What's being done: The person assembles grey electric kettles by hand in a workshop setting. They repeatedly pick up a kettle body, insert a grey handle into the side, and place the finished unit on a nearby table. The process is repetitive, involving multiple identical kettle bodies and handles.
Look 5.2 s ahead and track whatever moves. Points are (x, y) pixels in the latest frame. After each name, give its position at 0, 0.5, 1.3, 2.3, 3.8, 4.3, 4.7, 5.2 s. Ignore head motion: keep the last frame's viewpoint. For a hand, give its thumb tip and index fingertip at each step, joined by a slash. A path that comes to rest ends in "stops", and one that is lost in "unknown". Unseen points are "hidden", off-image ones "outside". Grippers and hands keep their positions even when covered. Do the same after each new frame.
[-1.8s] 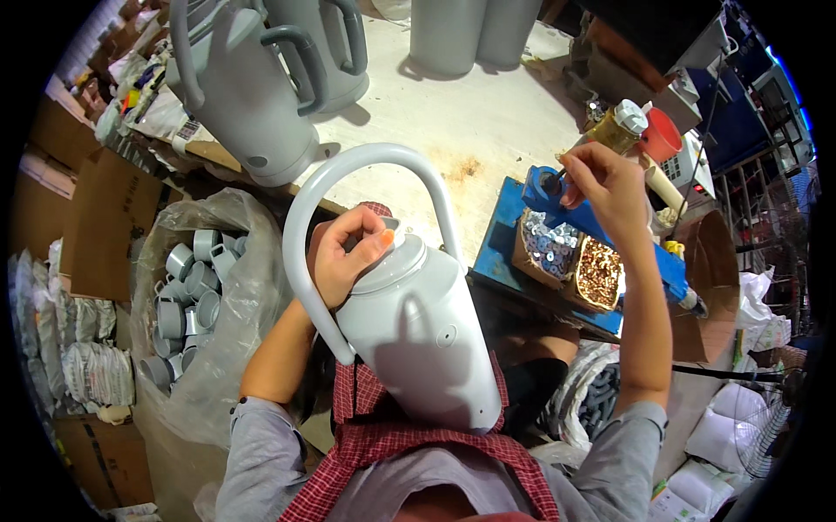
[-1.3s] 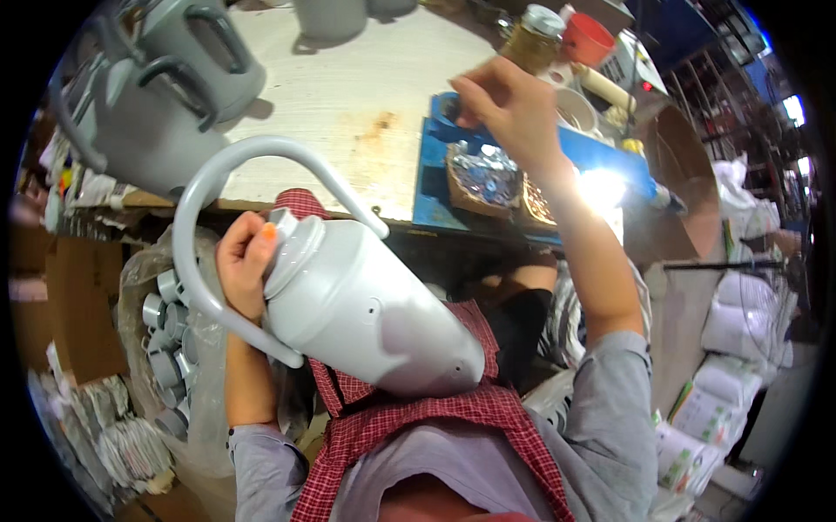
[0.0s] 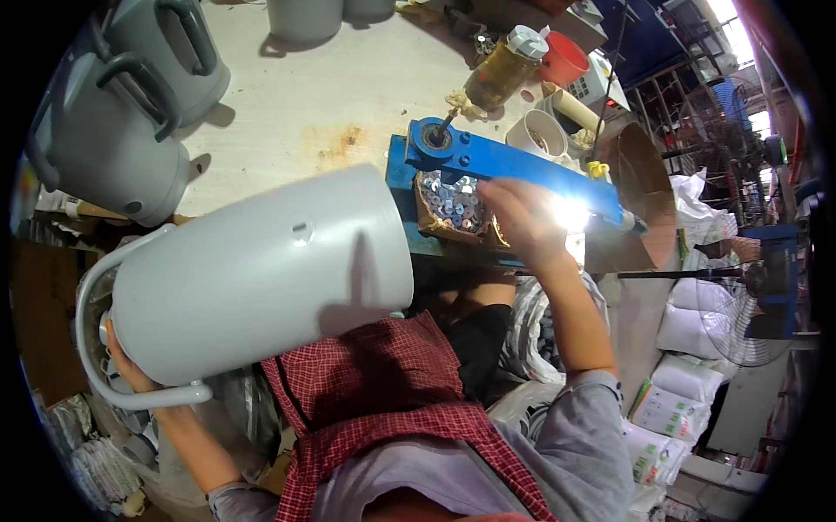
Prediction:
grey kettle body with loop handle: (261, 277) (262, 259) (480, 161) (443, 153) (479, 149) (458, 149) (456, 151) (448, 151)
dark grey side handle: hidden hidden hidden hidden (569, 113) (507, 93) (524, 73) (502, 95)
left hand: (111, 330)/(124, 304) (114, 323)/(126, 300) (346, 171)/(346, 158) (279, 139)/(297, 129) (379, 150)/(369, 146) (393, 152)/(377, 146) (397, 154)/(381, 148) (400, 153)/(380, 152)
right hand: (493, 193)/(485, 184) (462, 124)/(455, 101) (584, 228)/(592, 211) (548, 257)/(562, 243) (552, 137)/(553, 83) (489, 119)/(478, 75) (507, 100)/(493, 59) (492, 121)/(472, 75)

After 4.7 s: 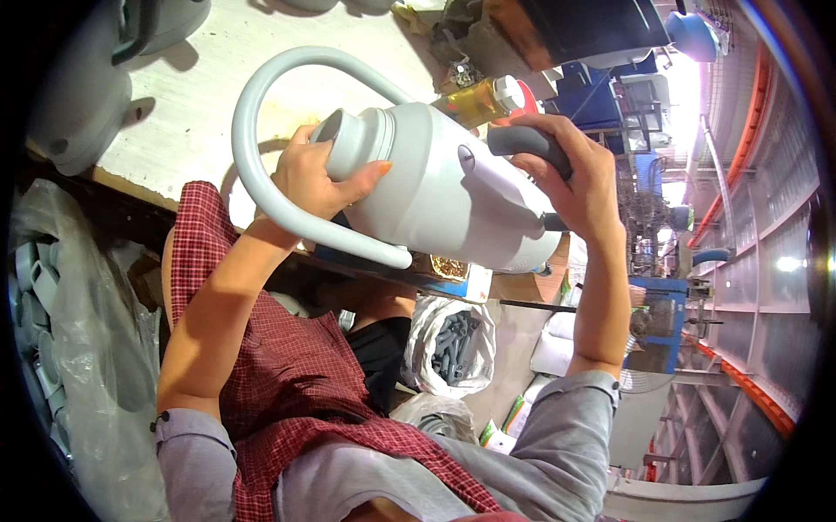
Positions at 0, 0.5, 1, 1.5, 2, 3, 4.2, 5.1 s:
grey kettle body with loop handle: (441, 185) (435, 183) (432, 190) (455, 216) (199, 196) (197, 215) (202, 224) (260, 182)
dark grey side handle: (538, 146) (511, 156) (511, 156) (504, 138) hidden (122, 70) (130, 79) (216, 14)
left hand: (387, 172)/(363, 156) (390, 172)/(360, 160) (389, 171)/(359, 155) (335, 83)/(337, 122) unknown
right hand: (513, 162)/(517, 123) (491, 173)/(493, 129) (481, 170)/(489, 137) (480, 163)/(502, 128) (468, 265)/(471, 259) (438, 145)/(444, 145) (451, 215)/(458, 210) (481, 189)/(485, 172)

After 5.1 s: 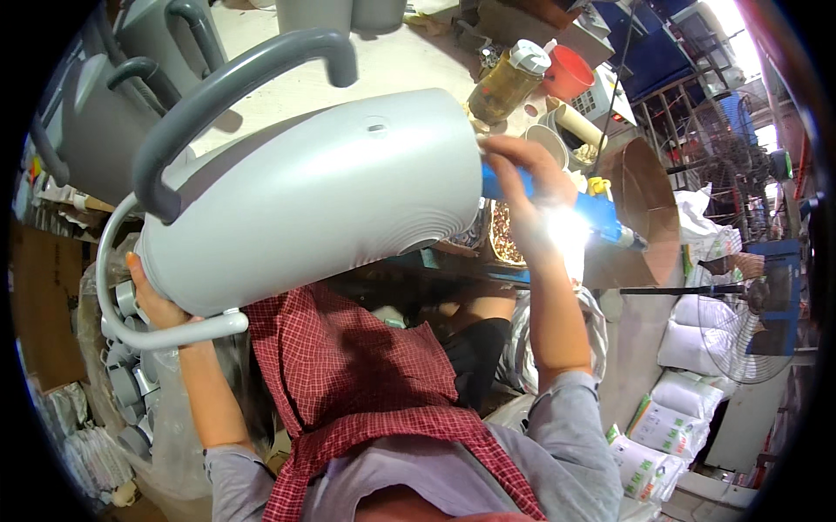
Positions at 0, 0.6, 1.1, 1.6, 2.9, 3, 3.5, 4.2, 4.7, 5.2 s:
grey kettle body with loop handle: (311, 202) (364, 181) (352, 188) (349, 183) (295, 120) (275, 112) (126, 156) (247, 262) (283, 327) (263, 352)
dark grey side handle: (225, 89) (315, 61) (235, 100) (277, 84) outside outside hidden hidden (176, 195) (156, 195)
round grey kettle base cap: hidden hidden hidden hidden hidden hidden hidden hidden (465, 352) (433, 358)
left hand: (130, 255)/(158, 233) (176, 196)/(210, 191) (159, 191)/(190, 185) (160, 183)/(190, 177) (158, 176)/(172, 170) (160, 183)/(172, 176) (142, 259)/(149, 242) (170, 310)/(169, 284) (168, 336)/(160, 311) (133, 350)/(143, 327)
right hand: (496, 157)/(494, 139) (518, 174)/(526, 149) (440, 74)/(442, 24) (450, 110)/(444, 67) (495, 252)/(531, 222) (508, 285)/(543, 260) (535, 421)/(522, 410) (544, 382)/(574, 347) (432, 425)/(478, 360) (414, 433)/(437, 362)

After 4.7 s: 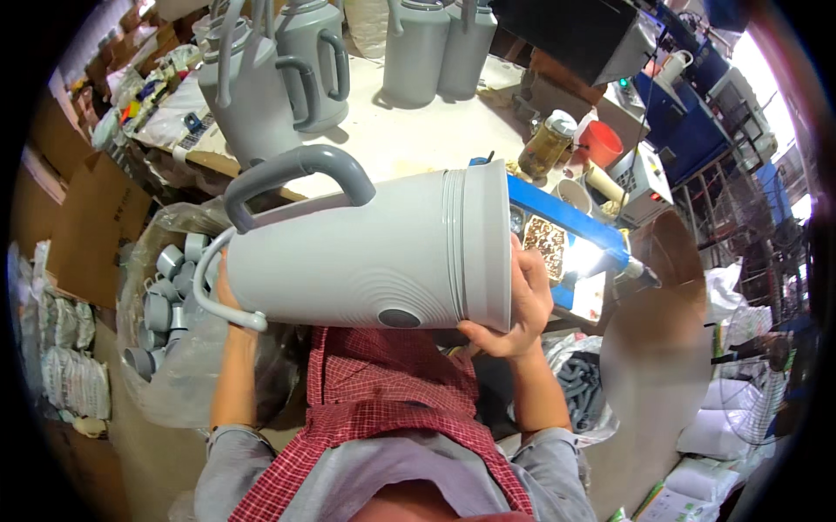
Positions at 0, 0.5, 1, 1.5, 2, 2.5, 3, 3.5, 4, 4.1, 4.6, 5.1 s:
grey kettle body with loop handle: (359, 254) (342, 261) (339, 273) (354, 270) (308, 246) (283, 224) (229, 197) (363, 68) (308, 34) (307, 34) (311, 51) (311, 51)
dark grey side handle: (294, 163) (284, 152) (267, 251) (282, 251) (285, 192) (216, 130) (292, 176) (396, 77) (328, 42) stops
round grey kettle base cap: (489, 245) (473, 245) (479, 280) (494, 287) (464, 201) (401, 195) (377, 218) (334, 136) (316, 81) (313, 80) (306, 86) hidden
grey kettle body with loop handle: (414, 55) (414, 55) (414, 55) (414, 55) (414, 55) (414, 55) (414, 55) (414, 55) (414, 55) (414, 55) (405, 64) (369, 281)
grey kettle with dark side handle: (251, 102) (251, 102) (251, 102) (251, 102) (251, 102) (251, 102) (251, 102) (246, 101) (259, 69) stops
left hand: (240, 262)/(241, 243) (207, 254)/(224, 244) (174, 255)/(191, 239) (178, 256)/(199, 235) (140, 289)/(161, 259) (145, 245)/(161, 234) (112, 195)/(128, 197) (263, 157)/(220, 129) (273, 125)/(240, 110) (271, 127)/(238, 112) (373, 236)/(372, 230) (290, 177)/(300, 171)
right hand: (457, 322)/(496, 248) (441, 330)/(471, 247) (593, 293)/(534, 190) (549, 254)/(508, 189) (481, 233)/(463, 211) (484, 204)/(462, 129) (362, 198)/(386, 129) (386, 77)/(394, 82) (323, 39)/(336, 32) (325, 38)/(339, 26) (396, 16)/(404, 13) (417, 128)/(395, 116)

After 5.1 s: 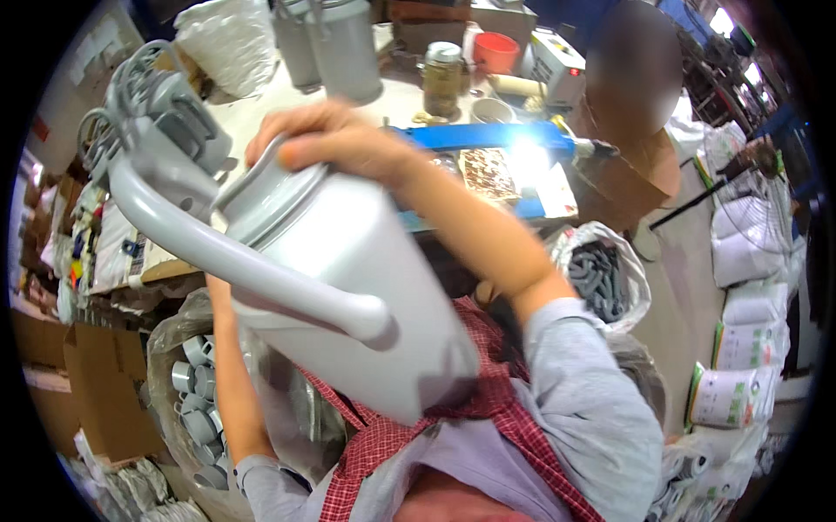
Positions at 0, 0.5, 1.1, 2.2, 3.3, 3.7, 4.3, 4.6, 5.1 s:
grey kettle body with loop handle: (353, 294) (367, 321) (364, 296) (371, 333) (367, 338) (378, 340) (318, 290) (317, 237) (459, 174)
left hand: (238, 244)/(244, 233) (281, 242)/(311, 199) (260, 267)/(250, 255) (228, 327)/(234, 300) (226, 331)/(229, 303) (229, 324)/(253, 307) (202, 337)/(215, 318) (197, 291)/(209, 272) (328, 169)/(349, 184)
right hand: (293, 152)/(272, 153) (497, 176)/(495, 170) (499, 179)/(498, 164) (446, 145)/(447, 139) (423, 142)/(423, 129) (444, 192)/(441, 189) (410, 122)/(399, 112) (424, 145)/(416, 125) (561, 161)/(555, 156)

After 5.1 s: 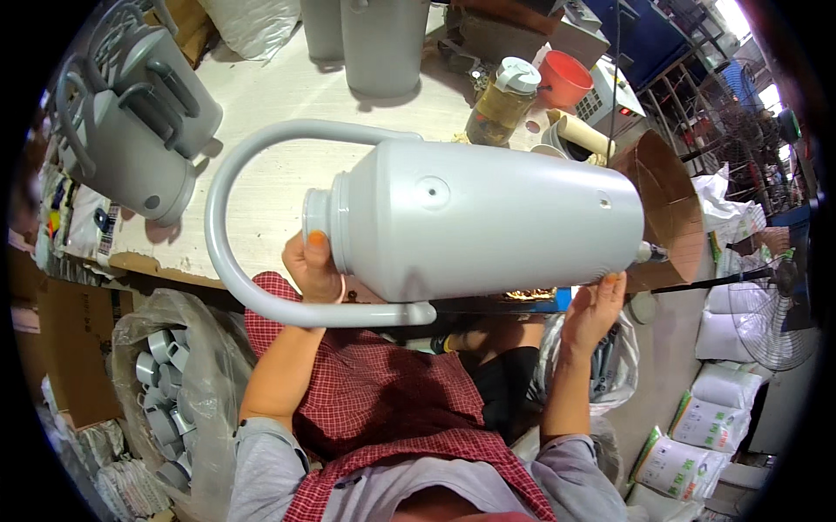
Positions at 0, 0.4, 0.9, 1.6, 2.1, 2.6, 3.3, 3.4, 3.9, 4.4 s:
grey kettle body with loop handle: (481, 222) (476, 221) (441, 207) (407, 176) (485, 223) (436, 224) (433, 227) (432, 227) (423, 223) (462, 231)
dark grey side handle: hidden hidden hidden (613, 360) (644, 260) (503, 190) (472, 172) (466, 173) (471, 176) (454, 158)
left hand: (314, 239)/(343, 249) (315, 240)/(344, 249) (293, 217)/(297, 205) (270, 222)/(266, 185) (337, 228)/(343, 218) (358, 241)/(374, 233) (363, 237)/(374, 223) (366, 239)/(373, 224) (361, 229)/(373, 232) (338, 194)/(364, 211)
right hand: (615, 275)/(608, 261) (608, 270)/(604, 256) (573, 294)/(572, 288) (605, 365)/(615, 361) (626, 270)/(643, 238) (489, 160)/(491, 109) (473, 194)/(451, 154) (465, 194)/(445, 153) (468, 201)/(450, 156) (443, 189)/(448, 143)

